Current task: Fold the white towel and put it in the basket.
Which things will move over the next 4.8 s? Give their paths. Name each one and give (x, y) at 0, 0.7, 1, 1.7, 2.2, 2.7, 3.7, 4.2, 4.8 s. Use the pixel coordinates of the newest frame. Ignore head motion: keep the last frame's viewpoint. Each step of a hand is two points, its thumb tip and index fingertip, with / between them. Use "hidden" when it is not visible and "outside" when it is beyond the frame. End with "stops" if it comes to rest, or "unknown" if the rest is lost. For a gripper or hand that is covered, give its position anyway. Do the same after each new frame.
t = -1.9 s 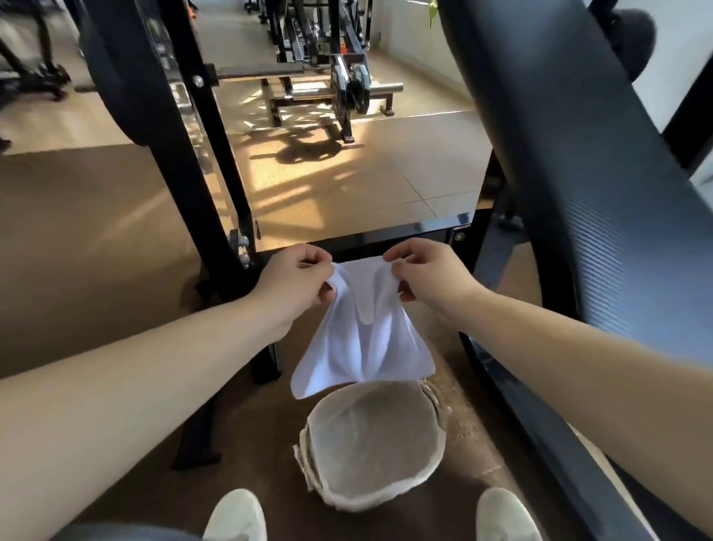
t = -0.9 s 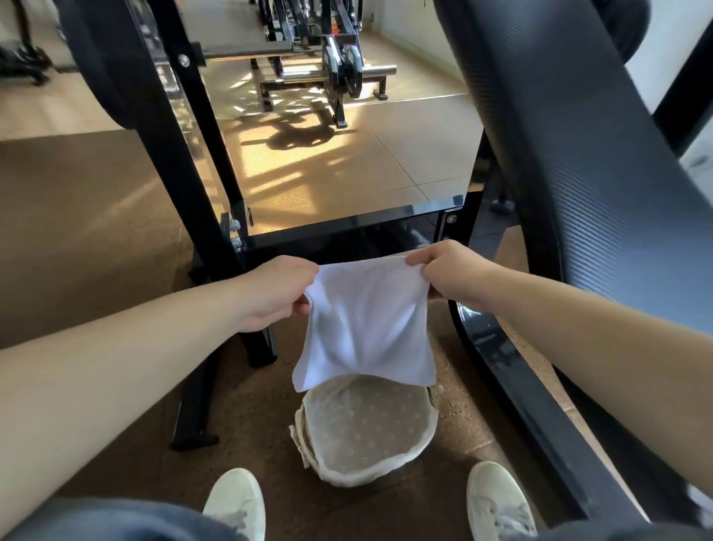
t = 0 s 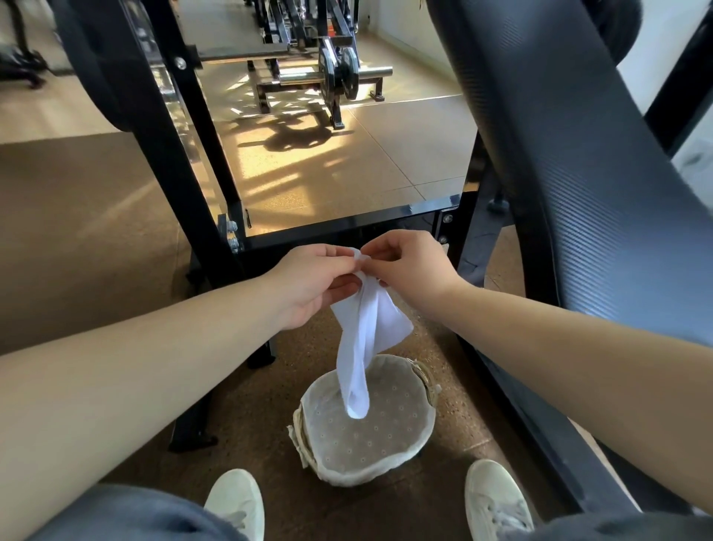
small white towel: (365, 326) (369, 333) (373, 332) (354, 341) (358, 346) (357, 348) (369, 359) (367, 360) (367, 369)
left hand: (361, 263)/(361, 255) (344, 268)/(353, 261) (334, 280)/(322, 260) (319, 301)/(340, 296) (336, 310)/(330, 300) (329, 305)/(328, 298) (332, 332)/(351, 299) (327, 321)/(321, 324) (315, 321)/(332, 330)
right hand: (361, 258)/(363, 248) (382, 279)/(368, 261) (387, 285)/(371, 273) (401, 301)/(379, 296) (398, 304)/(383, 306) (398, 311)/(380, 308) (388, 313)/(369, 304) (391, 316)/(373, 316) (401, 322)/(384, 326)

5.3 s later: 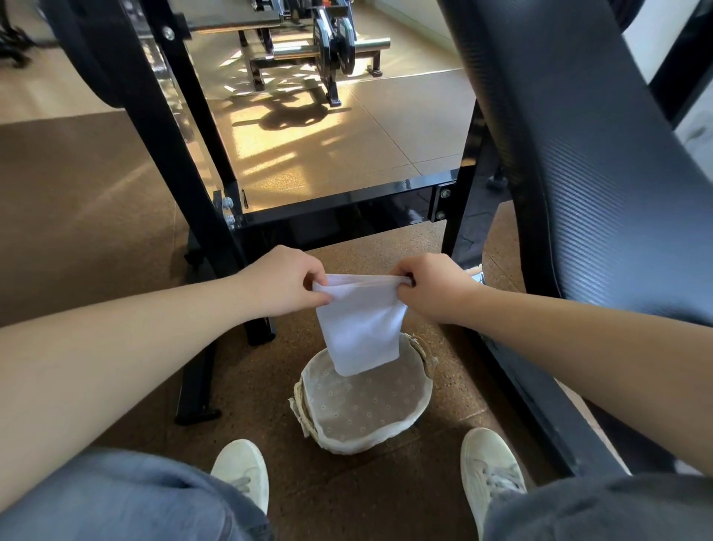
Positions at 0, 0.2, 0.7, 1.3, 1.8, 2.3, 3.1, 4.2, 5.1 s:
small white towel: (361, 321) (360, 310) (360, 302) (360, 295) (363, 302) (362, 305) (360, 307) (365, 288) (363, 278)
left hand: (333, 295)/(326, 290) (329, 269)/(324, 252) (327, 281)/(316, 251) (335, 295)/(336, 253) (333, 276)/(337, 247) (335, 278)/(334, 269) (332, 263)/(326, 250) (342, 275)/(353, 256) (352, 286)/(343, 242)
right hand: (406, 281)/(391, 285) (403, 268)/(397, 271) (398, 281)/(403, 253) (394, 291)/(386, 254) (396, 279)/(391, 251) (396, 281)/(393, 271) (392, 274)/(403, 248) (400, 274)/(387, 248) (387, 272)/(376, 250)

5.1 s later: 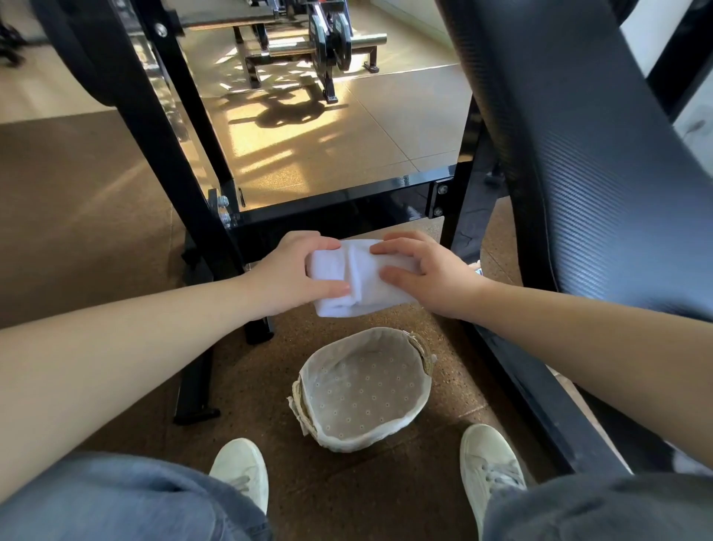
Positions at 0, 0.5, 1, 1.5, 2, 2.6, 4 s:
small white towel: (360, 276) (362, 277) (376, 261) (355, 260) (367, 261) (356, 271) (346, 374)
left hand: (348, 284)/(339, 239) (333, 287)/(345, 260) (359, 267)/(351, 236) (345, 257)/(334, 222) (340, 253)/(337, 230) (362, 252)/(334, 225) (331, 351)/(319, 339)
right hand: (383, 269)/(372, 247) (388, 287)/(371, 253) (399, 266)/(389, 254) (376, 253)/(368, 245) (383, 268)/(376, 214) (366, 292)/(357, 218) (347, 376)/(340, 336)

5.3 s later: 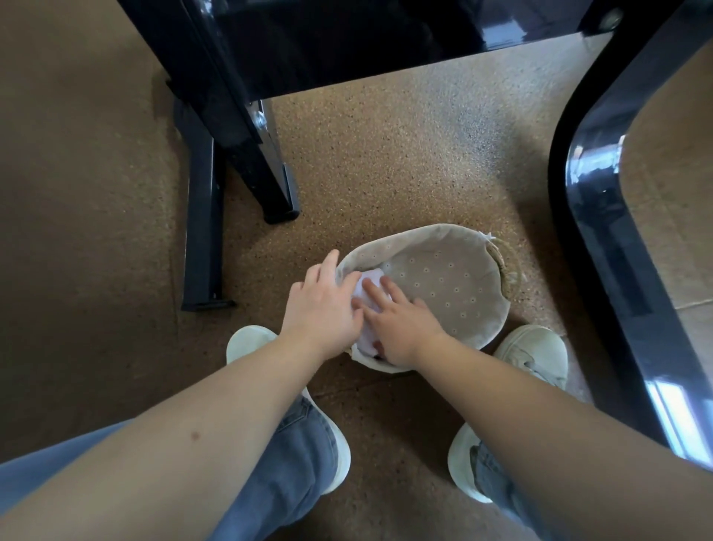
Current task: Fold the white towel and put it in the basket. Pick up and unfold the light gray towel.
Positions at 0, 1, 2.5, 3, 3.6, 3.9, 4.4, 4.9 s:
small white towel: (369, 303) (364, 298) outside hidden hidden hidden hidden hidden
left hand: (363, 300)/(358, 265) (357, 313)/(360, 283) unknown

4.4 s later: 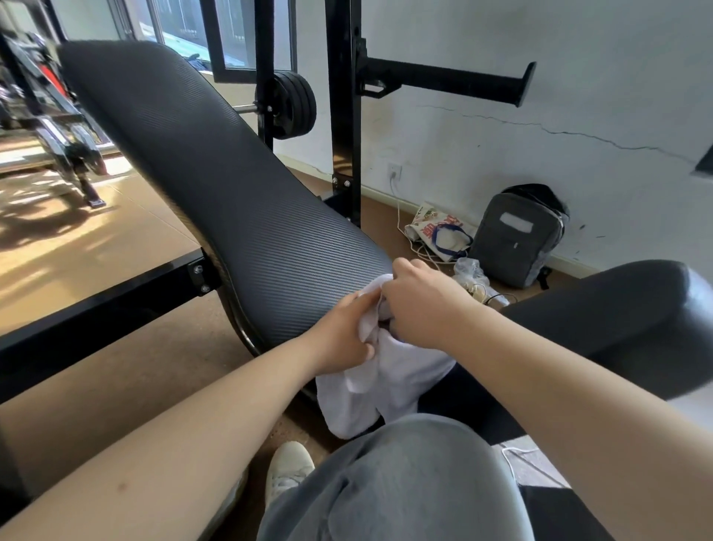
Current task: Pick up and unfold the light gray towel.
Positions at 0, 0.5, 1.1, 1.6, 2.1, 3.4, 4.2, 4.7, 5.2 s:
long light gray towel: (377, 368) (369, 352) (376, 305) (361, 332) (353, 283) (322, 288) (310, 287) (312, 272) (315, 254)
left hand: (369, 345)/(390, 280) (362, 296)/(354, 299) (369, 306)/(354, 293) (373, 314)/(367, 310) (327, 263)/(306, 247) (319, 250)/(327, 251) (307, 240)/(314, 238) (293, 223)/(294, 228) (259, 231)/(266, 235)
right hand: (391, 307)/(393, 302) (385, 323)/(372, 283) (404, 346)/(397, 287) (395, 320)/(382, 308) (389, 372)/(414, 350) (361, 279)/(356, 236) (326, 251)/(302, 224) (337, 226)/(321, 213) (367, 175)/(378, 199)

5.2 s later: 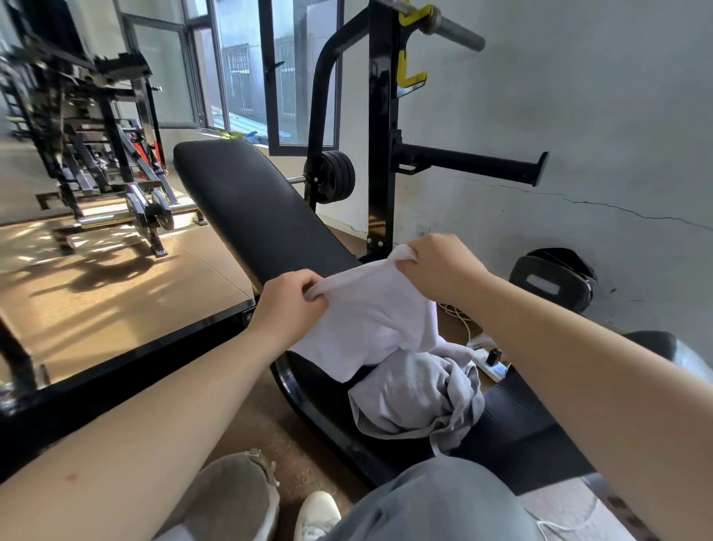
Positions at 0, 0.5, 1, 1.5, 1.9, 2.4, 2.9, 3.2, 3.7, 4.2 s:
long light gray towel: (368, 315) (380, 276) (433, 220) (408, 174) (329, 199) (294, 230) (279, 236) (277, 239) (268, 222) (265, 230)
left hand: (320, 293)/(326, 296) (277, 252)/(286, 250) (282, 132)/(284, 122) outside outside (164, 81)/(175, 84) (178, 138)/(187, 147) (177, 151)/(175, 148) (168, 137)/(171, 143) (165, 161)/(163, 163)
right hand: (406, 254)/(415, 273) (481, 198)/(459, 191) (556, 54)/(525, 46) outside outside (365, 50)/(346, 48) (310, 118)/(293, 125) (305, 144)/(297, 145) (289, 135)/(282, 137) (271, 153)/(270, 150)

